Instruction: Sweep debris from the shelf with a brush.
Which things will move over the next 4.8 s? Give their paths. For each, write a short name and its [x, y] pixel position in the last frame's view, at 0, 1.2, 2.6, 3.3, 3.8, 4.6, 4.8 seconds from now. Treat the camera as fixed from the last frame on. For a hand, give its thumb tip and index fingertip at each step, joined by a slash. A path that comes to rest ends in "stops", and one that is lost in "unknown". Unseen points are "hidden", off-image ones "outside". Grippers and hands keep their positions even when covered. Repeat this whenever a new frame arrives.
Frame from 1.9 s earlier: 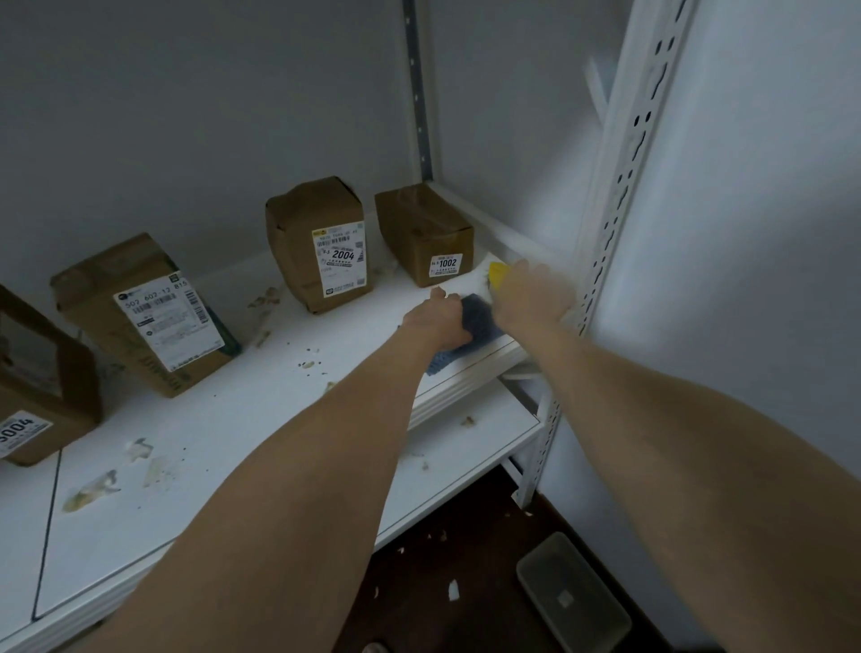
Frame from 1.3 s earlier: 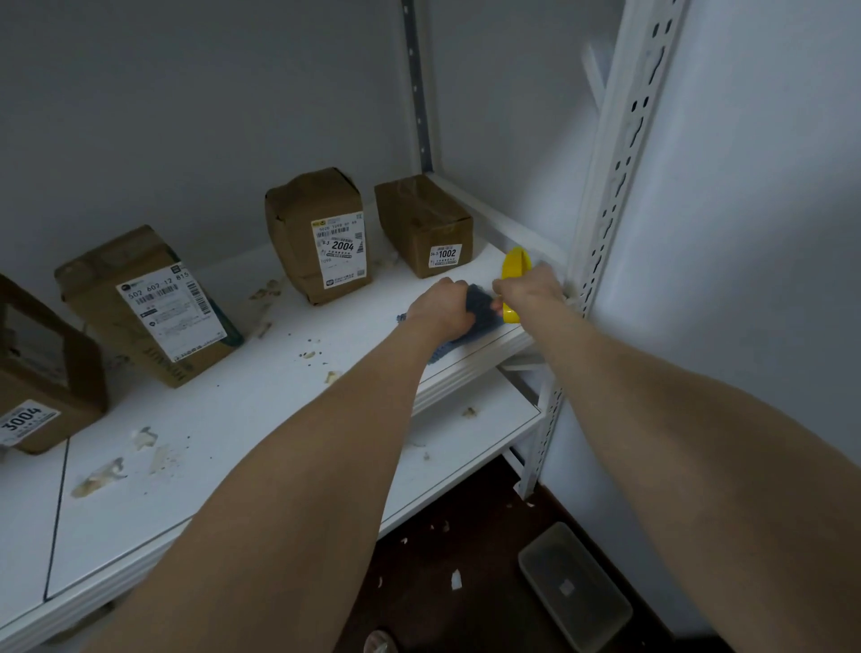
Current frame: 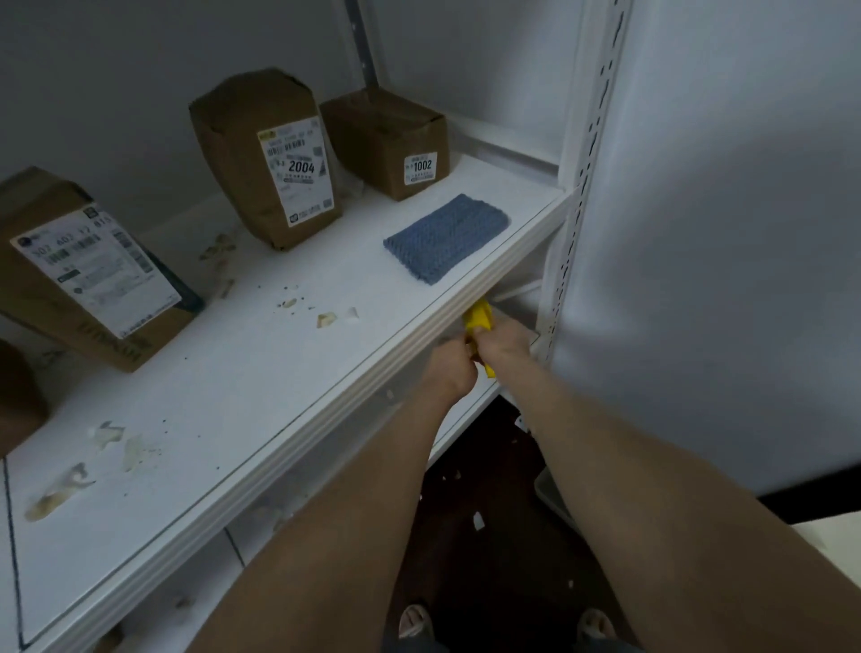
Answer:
yellow scrub brush: [480, 327] [406, 405] [410, 435] stops
cardboard box labeled 2007: hidden [346, 393] [346, 393] [339, 382] [318, 381] [315, 374] [315, 374]
small cardboard box labeled 3004: hidden [283, 429] [283, 429] [283, 429] [283, 429] [274, 411] [278, 408]
left hand: [462, 353]/[470, 343] [414, 395]/[416, 392] [387, 407]/[386, 402] [334, 388]/[329, 381] [299, 386]/[288, 372] [276, 406]/[267, 404] [270, 402]/[270, 405]
right hand: [479, 328]/[474, 340] [411, 370]/[414, 378] [405, 380]/[414, 375] [336, 366]/[345, 367] [318, 366]/[331, 352] [279, 405]/[283, 389] [296, 394]/[295, 382]

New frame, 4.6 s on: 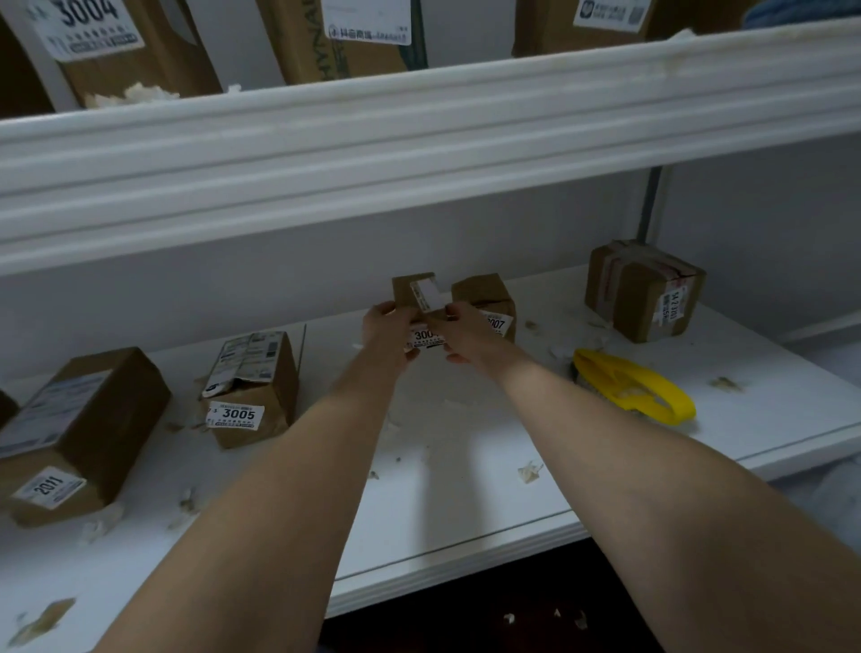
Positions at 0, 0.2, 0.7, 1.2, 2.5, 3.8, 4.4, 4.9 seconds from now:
small cardboard box labeled 3004: [420, 310] [426, 310] [441, 331] [439, 339] stops
taped cardboard box labeled 54-2-3203: [643, 289] [643, 289] [643, 289] [643, 289] [508, 234] [424, 282] [436, 285] [451, 296]
left hand: [422, 316]/[413, 307] [416, 314]/[416, 311] [423, 326]/[418, 331] [564, 313]/[551, 305] [511, 217]/[502, 235] [398, 289]/[397, 282] [405, 269]/[396, 282] [490, 276]/[486, 280]
right hand: [426, 316]/[436, 309] [449, 320]/[452, 313] [492, 324]/[499, 316] [598, 300]/[644, 275] [503, 271]/[537, 198] [461, 257]/[481, 248] [487, 259]/[501, 257] [601, 287]/[616, 268]

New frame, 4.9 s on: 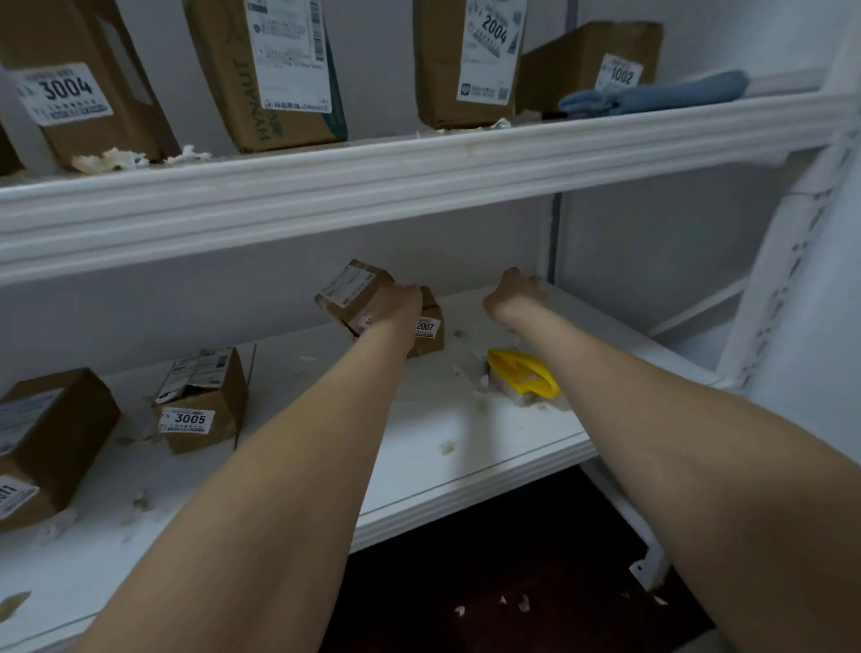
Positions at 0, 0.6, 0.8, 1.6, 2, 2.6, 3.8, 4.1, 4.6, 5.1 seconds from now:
yellow scrub brush: [521, 376] [521, 377] [537, 359] [599, 337] [597, 351] [576, 352] [560, 326] [521, 327] [520, 308] [463, 309]
cardboard box labeled 2007: [425, 326] [425, 326] [425, 326] [425, 326] [425, 326] [425, 326] [425, 326] [425, 326] [416, 303] [403, 306]
taped cardboard box labeled 54-2-3203: [355, 296] [272, 356] stops
left hand: [407, 288]/[406, 292] [514, 340]/[513, 345] [526, 335]/[527, 339] [538, 330]/[538, 332] [538, 344]/[535, 347] [534, 343]/[533, 345] [479, 334]/[489, 329] [472, 334]/[482, 332] [441, 321]/[440, 312] [428, 316]/[421, 307]
right hand: [496, 295]/[509, 280] [512, 370]/[527, 362] [543, 343]/[542, 336] [602, 326]/[605, 323] [594, 336]/[598, 337] [572, 339]/[579, 332] [562, 315]/[563, 324] [525, 325]/[525, 311] [523, 298]/[529, 306] [456, 305]/[462, 303]

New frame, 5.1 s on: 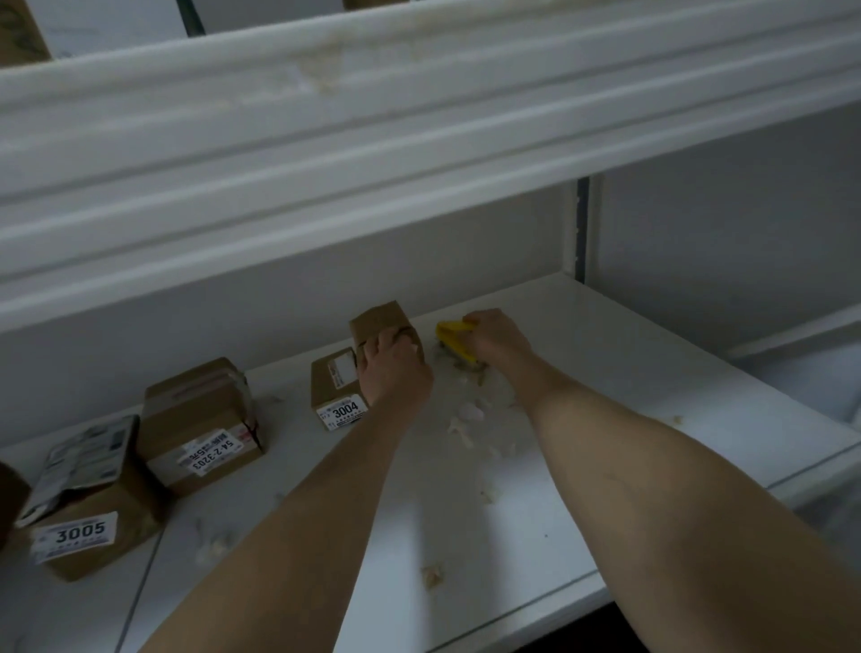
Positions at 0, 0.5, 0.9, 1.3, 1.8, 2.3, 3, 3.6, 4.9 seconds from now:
yellow scrub brush: [459, 342] [508, 342] [477, 393] [495, 379] [452, 331] [455, 373] [566, 394] [659, 409] [676, 432]
left hand: [415, 350]/[407, 335] [422, 359]/[431, 340] [427, 395]/[434, 392] [420, 391]/[421, 376] [415, 379]/[420, 369] [420, 389]/[427, 380] [444, 404]/[447, 379] [474, 420]/[476, 394] [473, 438]/[469, 408]
right hand: [452, 331]/[462, 325] [520, 331]/[524, 333] [473, 383]/[476, 364] [497, 370]/[508, 352] [458, 315]/[466, 319] [463, 360]/[462, 361] [564, 376]/[582, 367] [662, 385]/[672, 401] [686, 406]/[700, 424]

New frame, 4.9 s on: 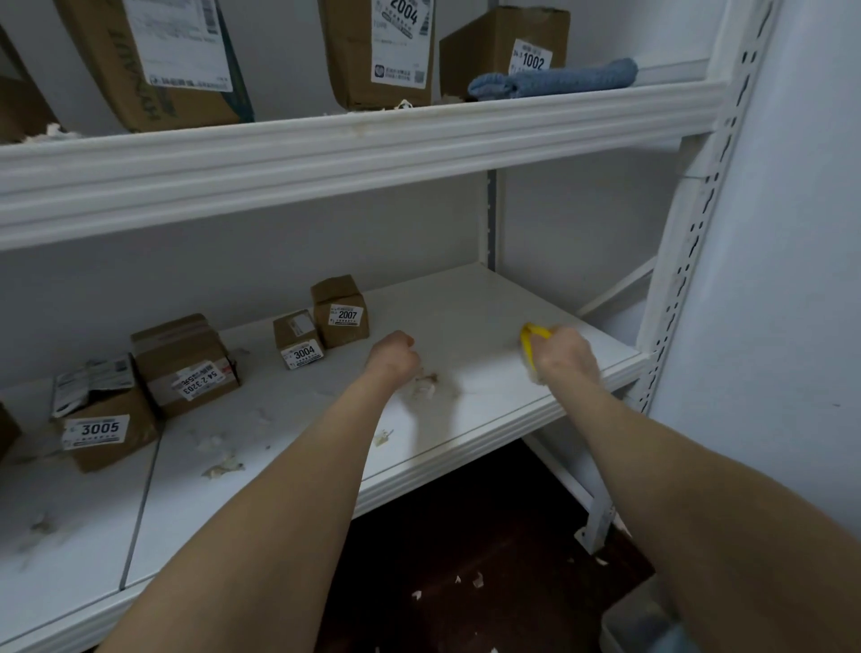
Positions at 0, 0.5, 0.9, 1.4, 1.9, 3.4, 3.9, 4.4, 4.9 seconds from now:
yellow scrub brush: [534, 347] [447, 369] [457, 365] [454, 344] [427, 344] [480, 356] [417, 337] [382, 374] [405, 374]
left hand: [408, 352]/[405, 338] [420, 354]/[417, 338] [386, 357]/[386, 344] [362, 346]/[370, 335] [355, 356]/[360, 345] [364, 362]/[370, 356] [340, 354]/[352, 348] [340, 362]/[348, 348] [350, 370]/[353, 373]
right hand: [537, 328]/[549, 344] [447, 352]/[460, 366] [456, 349]/[469, 366] [447, 323]/[459, 343] [422, 329]/[431, 344] [485, 339]/[493, 357] [418, 322]/[427, 338] [372, 360]/[377, 359] [395, 362]/[413, 383]

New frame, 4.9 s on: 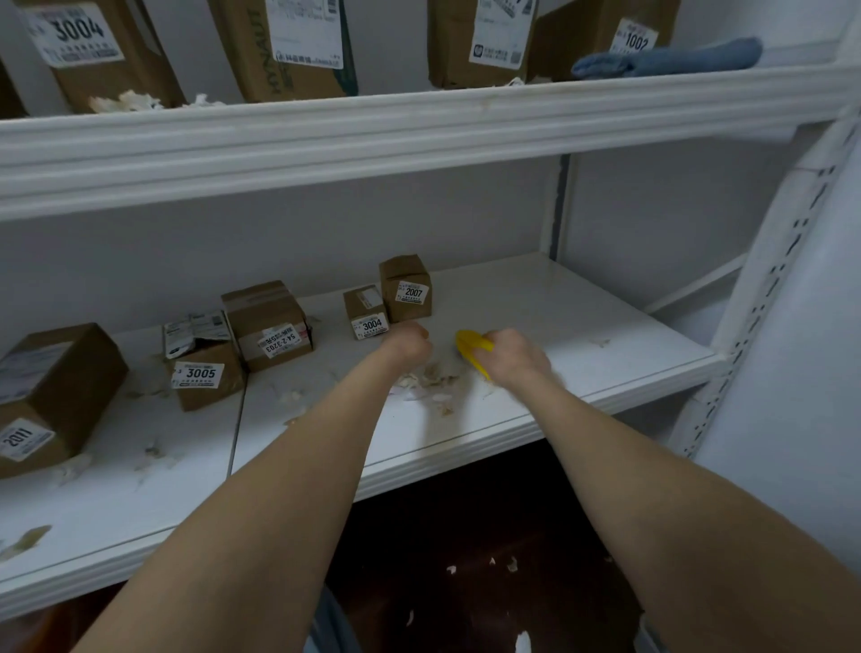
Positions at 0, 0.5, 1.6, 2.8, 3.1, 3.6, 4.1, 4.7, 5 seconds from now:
yellow scrub brush: [474, 351] [518, 353] [429, 335] [494, 347] [435, 363] [447, 355] [480, 330] [386, 359] [442, 343]
left hand: [422, 342]/[423, 346] [426, 353]/[430, 353] [380, 348]/[390, 342] [386, 361]/[391, 351] [401, 367]/[404, 355] [399, 370]/[402, 358] [359, 361]/[368, 351] [353, 362]/[357, 353] [364, 355]/[372, 347]
right hand: [466, 338]/[480, 361] [522, 342]/[538, 355] [427, 328]/[433, 324] [504, 343]/[505, 347] [436, 354]/[446, 358] [457, 357]/[461, 362] [492, 321]/[497, 331] [378, 351]/[378, 346] [439, 335]/[445, 338]

